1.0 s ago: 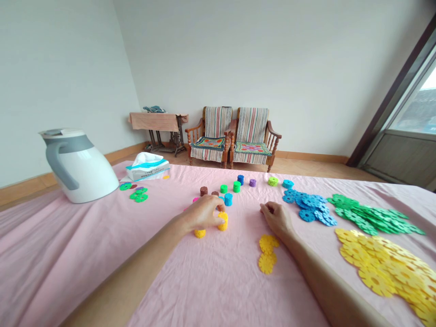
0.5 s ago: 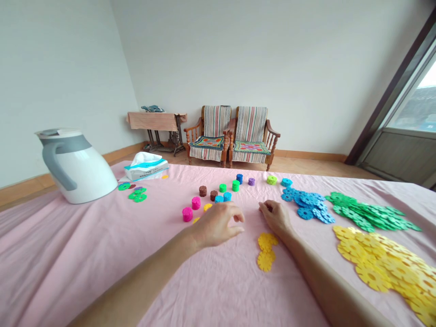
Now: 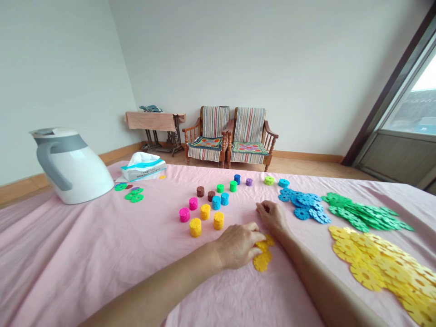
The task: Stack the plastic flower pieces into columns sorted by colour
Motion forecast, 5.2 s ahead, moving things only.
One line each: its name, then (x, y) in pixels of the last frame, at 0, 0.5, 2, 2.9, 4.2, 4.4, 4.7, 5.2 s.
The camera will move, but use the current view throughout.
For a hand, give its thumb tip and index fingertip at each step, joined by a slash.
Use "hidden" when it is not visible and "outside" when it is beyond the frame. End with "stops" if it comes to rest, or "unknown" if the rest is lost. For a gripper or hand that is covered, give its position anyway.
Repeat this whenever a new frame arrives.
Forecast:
yellow flower piece: (261, 246) (239, 247) hidden hidden hidden hidden hidden hidden
yellow flower piece: hidden (249, 250) (249, 250) (220, 210) (219, 215) stops
yellow flower piece: (260, 263) (260, 263) (260, 263) (260, 263) (260, 263) (260, 263) (259, 262) (226, 205)
left hand: (260, 252)/(268, 244) (242, 257)/(247, 246) (234, 256)/(238, 248) (218, 216)/(224, 211) (256, 264)/(257, 251) (268, 289)/(263, 263) (261, 274)/(261, 263) (226, 213)/(231, 208)

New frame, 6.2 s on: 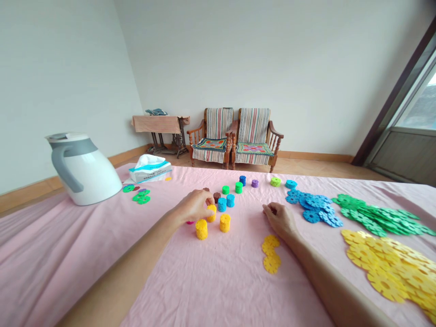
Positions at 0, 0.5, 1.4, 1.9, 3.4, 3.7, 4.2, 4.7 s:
yellow flower piece: (270, 265) (270, 265) (264, 264) (245, 235) (225, 217) stops
yellow flower piece: hidden hidden hidden (268, 247) (268, 247) (268, 245) (268, 241) (202, 214)
left hand: (211, 213)/(214, 209) (220, 216)/(229, 212) (267, 276)/(270, 263) (242, 241)/(245, 234) (259, 250)/(267, 243) (276, 248)/(276, 238) (268, 247)/(267, 240) (202, 222)/(205, 216)
right hand: (265, 206)/(269, 217) (265, 206)/(269, 217) (265, 206)/(268, 216) (265, 206)/(269, 217) (281, 196)/(273, 207) (287, 194)/(276, 206) (279, 195)/(274, 208) (275, 197)/(271, 209)

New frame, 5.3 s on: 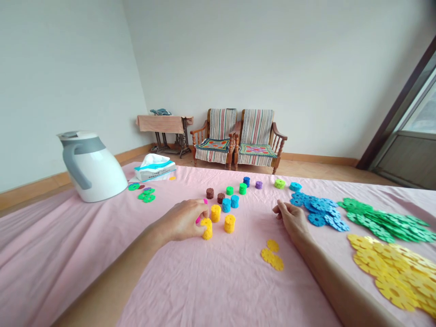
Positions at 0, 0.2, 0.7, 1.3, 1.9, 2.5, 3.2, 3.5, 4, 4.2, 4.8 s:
yellow flower piece: (267, 255) (267, 255) (267, 255) (255, 235) (216, 207) stops
yellow flower piece: (272, 246) (272, 246) (272, 246) (272, 246) (272, 246) (272, 246) (275, 245) (270, 249) (261, 246) (261, 250) (256, 244)
left hand: (203, 228)/(203, 223) (202, 229)/(203, 224) (253, 266)/(257, 255) (252, 240)/(255, 234) (214, 209)/(215, 205) (217, 207)/(219, 203) (273, 253)/(276, 247) (272, 259)/(272, 248) (262, 253)/(267, 245) (260, 256)/(263, 250) (253, 249)/(254, 241)

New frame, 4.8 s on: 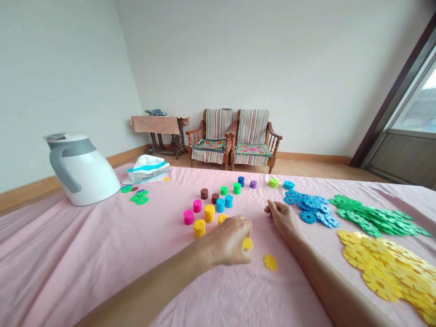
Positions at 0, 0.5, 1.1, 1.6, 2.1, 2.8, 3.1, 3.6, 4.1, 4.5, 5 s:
yellow flower piece: (247, 243) (223, 215) stops
yellow flower piece: (270, 263) (270, 263) (270, 263) (271, 264) (262, 269) (201, 220) (199, 222) stops
left hand: (245, 249)/(246, 241) (221, 221)/(224, 215) (229, 222)/(232, 218) (276, 277)/(275, 269) (264, 283)/(263, 268) (198, 225)/(203, 220) (197, 229)/(202, 224) (192, 218)/(198, 213) (179, 249)/(190, 239) (183, 241)/(189, 242) (186, 240)/(196, 236)
right hand: (267, 200)/(266, 212) (267, 199)/(266, 212) (267, 200)/(266, 212) (267, 200)/(265, 213) (267, 200)/(266, 213) (267, 201)/(266, 213) (267, 201)/(266, 213) (268, 202)/(266, 212) (232, 220)/(229, 225) (215, 240)/(210, 232) (212, 240)/(209, 240)

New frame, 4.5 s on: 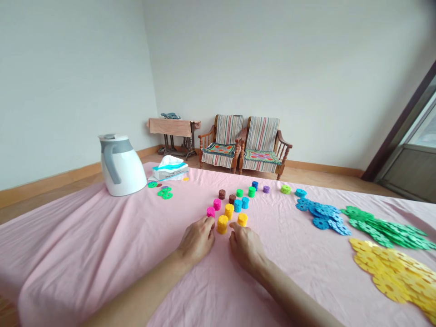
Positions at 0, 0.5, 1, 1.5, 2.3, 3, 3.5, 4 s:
left hand: (209, 231)/(214, 233) (212, 231)/(219, 229) (211, 231)/(219, 229) (211, 230)/(218, 230) (210, 232)/(220, 228) (203, 229)/(210, 230) (204, 292)/(217, 295) outside
right hand: (236, 233)/(230, 227) (233, 234)/(230, 234) (233, 235)/(230, 235) (234, 232)/(230, 227) (232, 233)/(229, 229) (235, 238)/(234, 240) (252, 262)/(245, 264) (253, 259)/(248, 259)

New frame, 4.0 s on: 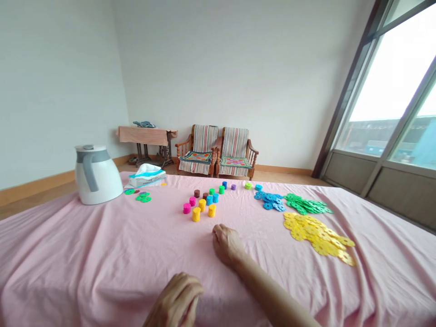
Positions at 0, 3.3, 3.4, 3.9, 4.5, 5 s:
pile of blue flower pieces: (270, 201) (270, 201) (270, 201) (266, 196) (267, 200) (258, 209)
left hand: (193, 291)/(205, 290) (262, 254)/(253, 255) (261, 247)/(253, 250) (251, 237)/(246, 242) (250, 239)/(245, 242) (251, 233)/(246, 240)
right hand: (217, 234)/(214, 236) (257, 215)/(253, 214) (262, 215)/(258, 214) (265, 192)/(269, 190) (262, 192)/(265, 193) (251, 201)/(253, 200)

